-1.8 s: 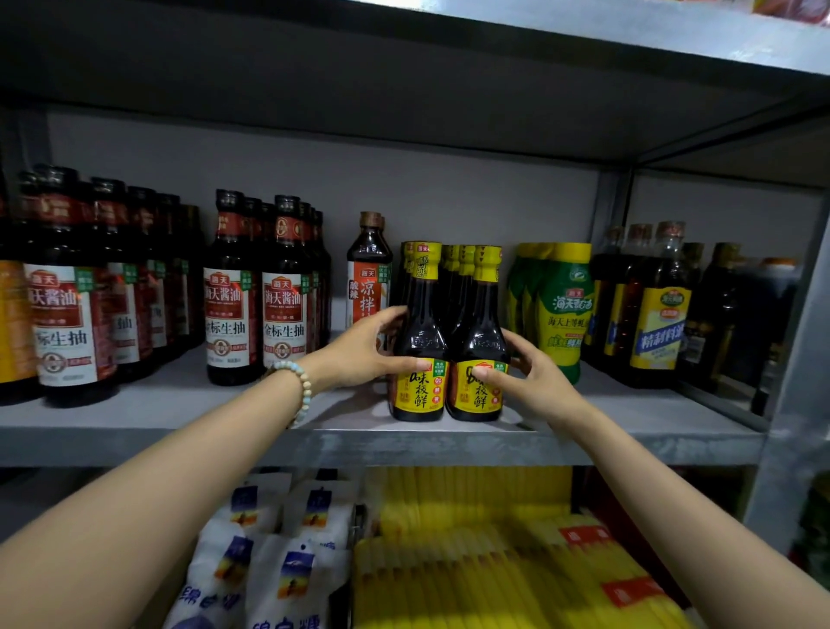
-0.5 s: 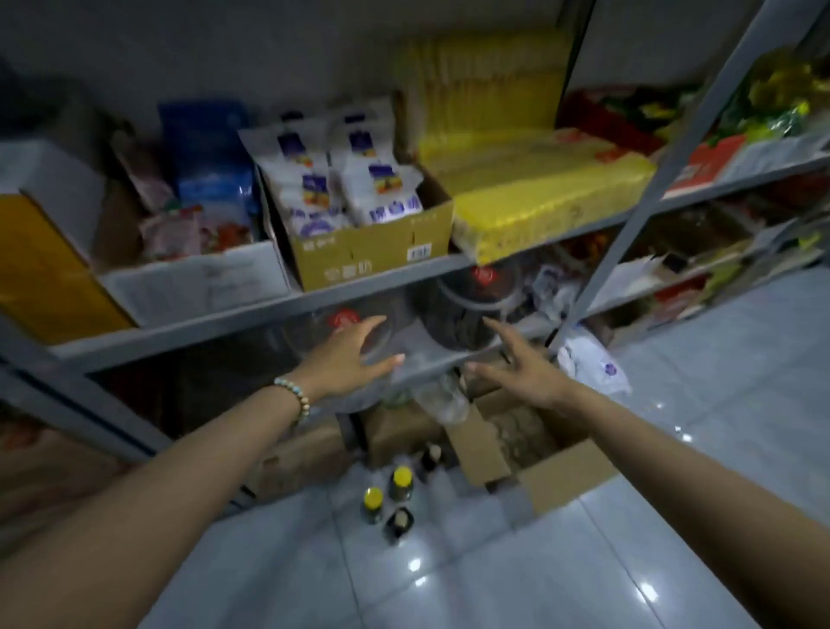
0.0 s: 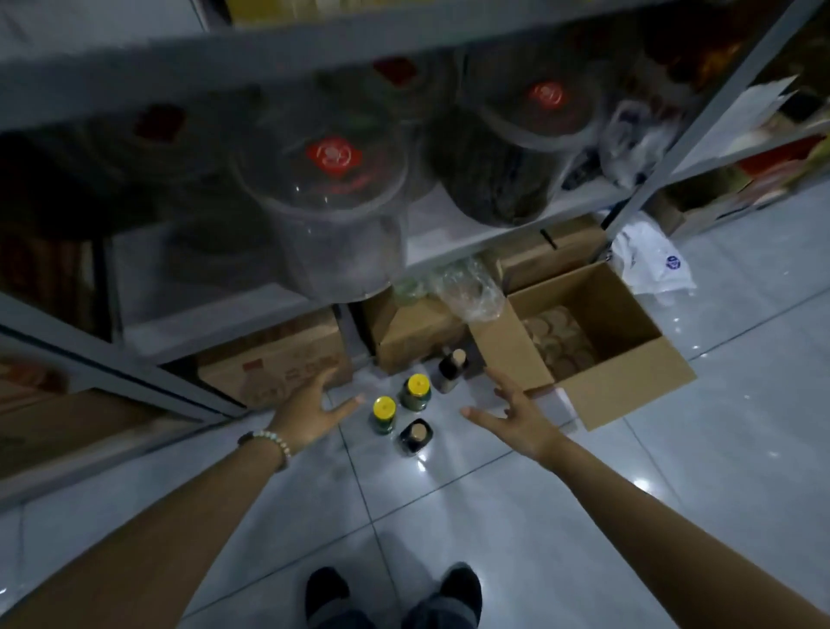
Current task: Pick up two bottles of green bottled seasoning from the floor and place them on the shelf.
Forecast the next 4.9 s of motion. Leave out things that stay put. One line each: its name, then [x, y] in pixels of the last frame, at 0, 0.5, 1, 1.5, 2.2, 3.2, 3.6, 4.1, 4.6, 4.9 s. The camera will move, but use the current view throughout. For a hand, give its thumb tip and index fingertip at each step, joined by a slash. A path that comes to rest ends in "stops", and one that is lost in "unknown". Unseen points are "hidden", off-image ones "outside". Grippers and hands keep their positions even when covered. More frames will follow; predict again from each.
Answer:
green seasoning bottle with yellow cap: [384, 415] [384, 415] [375, 430] [368, 391] hidden hidden hidden hidden hidden hidden
green seasoning bottle with yellow cap: [416, 392] [416, 392] [414, 395] [427, 368] hidden hidden hidden hidden hidden hidden
left hand: [365, 397]/[347, 370] [388, 425]/[373, 396] [389, 413]/[378, 391] [376, 369]/[353, 336] unknown
right hand: [461, 406]/[483, 365] [419, 407]/[436, 377] [405, 395]/[413, 376] [423, 363]/[433, 343] unknown

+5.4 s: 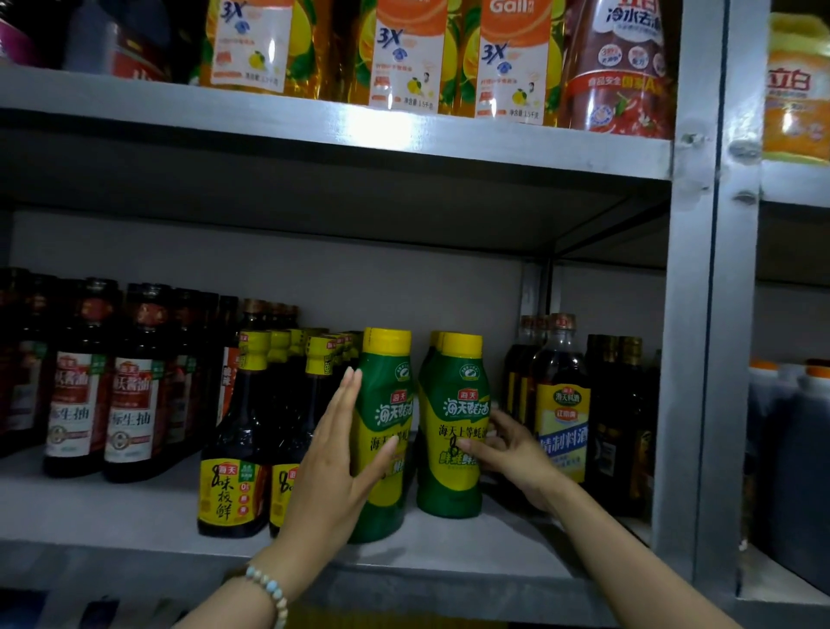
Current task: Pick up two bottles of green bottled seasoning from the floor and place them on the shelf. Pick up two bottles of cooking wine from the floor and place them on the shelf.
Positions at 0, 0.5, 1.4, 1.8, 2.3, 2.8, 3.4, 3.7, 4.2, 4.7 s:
green seasoning bottle with yellow cap: [379, 436] [378, 437] [462, 443] [463, 441] [462, 439] [445, 433] stops
left hand: [399, 438]/[358, 366] [397, 401]/[364, 353] [455, 431]/[435, 394] [457, 430]/[435, 391] [453, 438]/[430, 401] [364, 529]/[368, 471] outside outside unknown
right hand: [459, 443]/[464, 414] [446, 409]/[456, 380] [483, 432]/[493, 407] [483, 429]/[495, 401] [480, 431]/[485, 408] [489, 519]/[518, 477] outside unknown

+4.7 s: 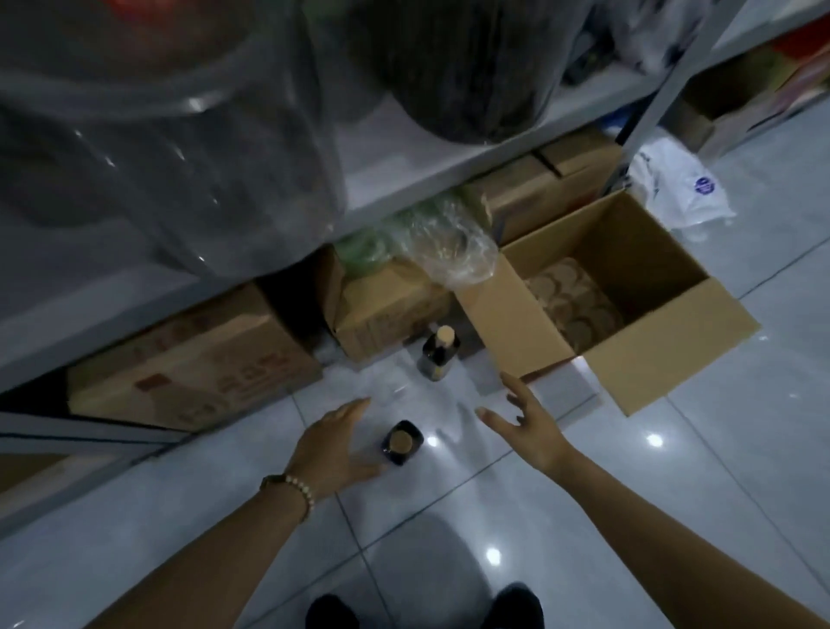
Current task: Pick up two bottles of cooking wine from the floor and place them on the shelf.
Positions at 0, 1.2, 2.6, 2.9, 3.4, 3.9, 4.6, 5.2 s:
cooking wine bottle with yellow and blue label: [402, 442] [398, 420] hidden hidden hidden hidden hidden hidden
left hand: [398, 466]/[368, 395] [401, 376]/[401, 381] unknown
right hand: [476, 407]/[501, 370] [440, 351]/[447, 334] unknown

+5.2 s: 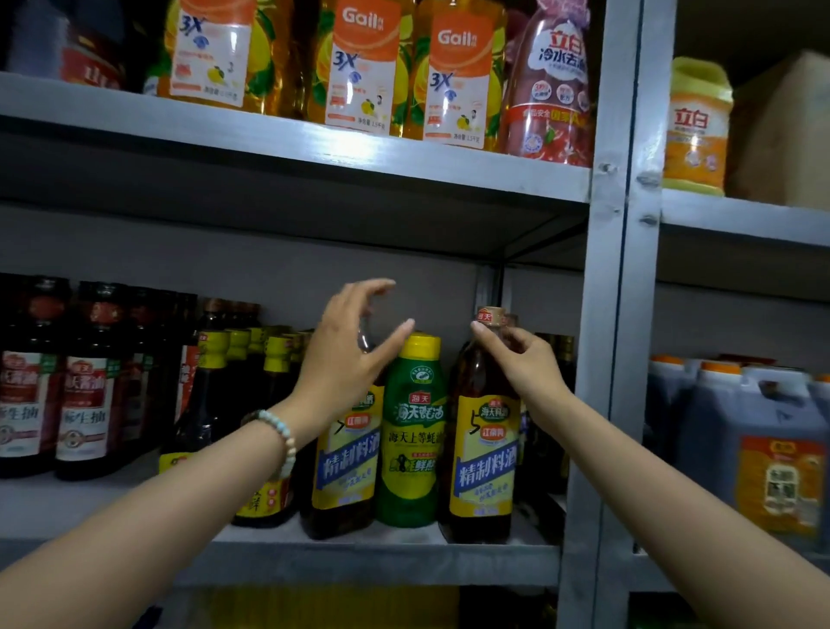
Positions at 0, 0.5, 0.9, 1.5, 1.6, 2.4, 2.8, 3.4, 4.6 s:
cooking wine bottle with yellow and blue label: [482, 434] [483, 433] [481, 431] [509, 421] stops
left hand: [412, 320]/[395, 282] [499, 420]/[471, 334] [505, 400]/[475, 345] [527, 392]/[504, 348] [526, 391]/[505, 345] [528, 373]/[510, 330] [493, 360]/[494, 331] [373, 383]/[325, 323] [363, 393]/[338, 378]
right hand: [475, 324]/[478, 328] [559, 376]/[587, 313] [577, 390]/[588, 319] [573, 399]/[588, 319] [572, 399]/[587, 319] [570, 392]/[586, 317] [527, 381]/[560, 313] [407, 424]/[422, 406] [419, 410]/[454, 363]

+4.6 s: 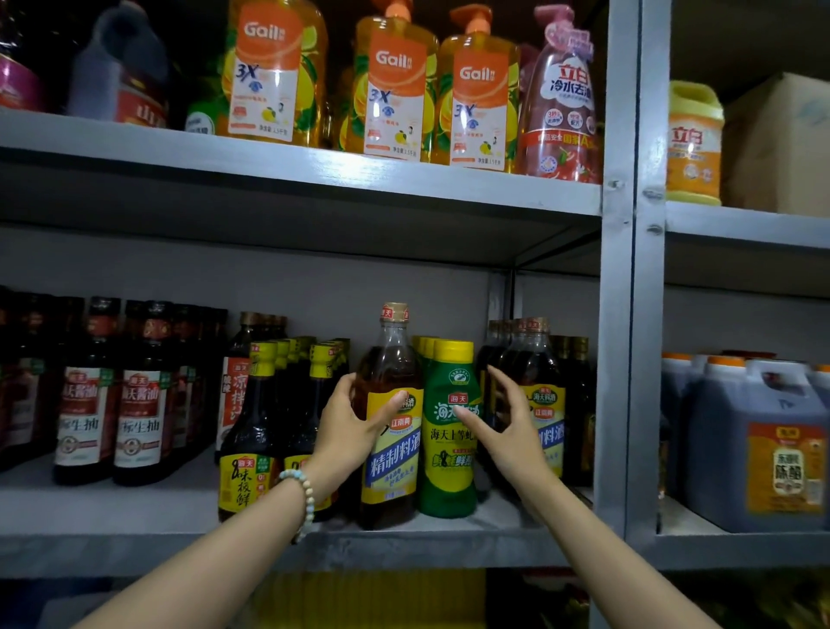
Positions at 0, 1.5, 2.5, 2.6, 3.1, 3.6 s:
cooking wine bottle with yellow and blue label: [390, 423] [533, 428] [551, 426] [554, 428] [558, 426] [570, 428]
left hand: [406, 394]/[380, 381] [550, 410]/[523, 375] [560, 430]/[518, 380] [568, 430]/[519, 379] [569, 481]/[522, 398] [546, 443]/[525, 388]
right hand: [457, 408]/[484, 365] [551, 386]/[539, 381] [594, 405]/[602, 351] [595, 405]/[601, 351] [595, 406]/[601, 352] [573, 412]/[584, 355]

